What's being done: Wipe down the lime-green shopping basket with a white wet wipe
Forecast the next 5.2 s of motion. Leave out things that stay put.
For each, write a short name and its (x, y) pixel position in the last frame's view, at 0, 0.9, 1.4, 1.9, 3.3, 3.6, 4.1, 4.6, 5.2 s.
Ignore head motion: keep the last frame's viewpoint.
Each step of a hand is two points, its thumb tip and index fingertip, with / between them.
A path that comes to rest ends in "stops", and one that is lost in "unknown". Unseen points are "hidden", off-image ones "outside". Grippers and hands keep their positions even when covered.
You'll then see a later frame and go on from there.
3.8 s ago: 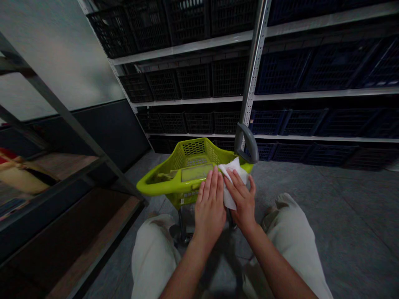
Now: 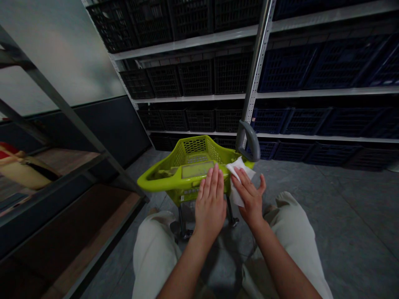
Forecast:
white wet wipe: (240, 177) (235, 179) (237, 177) (239, 176) (238, 177) (247, 175) (243, 177) (241, 176) (232, 177)
right hand: (237, 190)/(231, 176) (232, 193)/(226, 178) (234, 189)/(228, 176) (237, 189)/(231, 175) (237, 189)/(230, 175) (244, 184)/(240, 169) (239, 187)/(237, 172) (238, 187)/(235, 173) (229, 191)/(224, 178)

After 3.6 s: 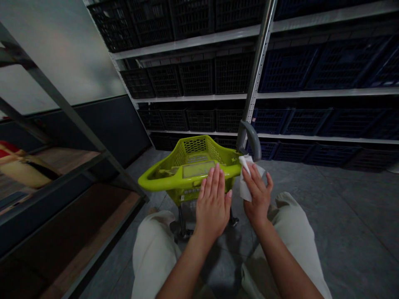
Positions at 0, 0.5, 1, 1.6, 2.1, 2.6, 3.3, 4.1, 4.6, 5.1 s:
white wet wipe: (249, 175) (245, 177) (242, 176) (233, 177) (234, 176) (239, 175) (247, 176) stops
right hand: (245, 184)/(241, 169) (241, 186)/(238, 172) (239, 187)/(237, 173) (231, 191)/(225, 178) (233, 189)/(227, 177) (238, 189)/(232, 175) (245, 187)/(241, 172) (248, 188)/(245, 173) stops

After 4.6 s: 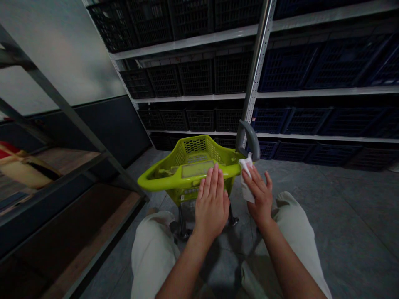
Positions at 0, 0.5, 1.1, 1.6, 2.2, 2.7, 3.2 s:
white wet wipe: (247, 175) (247, 174) (246, 167) (246, 178) (233, 178) (234, 172) (232, 170)
lime-green wheeled shopping basket: (197, 168) (198, 168) (199, 168) (200, 171) (206, 165) (216, 159) (218, 158)
left hand: (224, 192)/(222, 170) (224, 193)/(222, 169) (225, 192)/(225, 170) (221, 199)/(222, 178) (224, 183)/(226, 164) (225, 174)/(228, 164) (222, 173)/(226, 162)
right hand: (247, 187)/(242, 172) (247, 185)/(242, 170) (246, 173)/(240, 160) (247, 186)/(241, 173) (238, 192)/(232, 174) (278, 166)/(264, 136) (309, 107)/(298, 85)

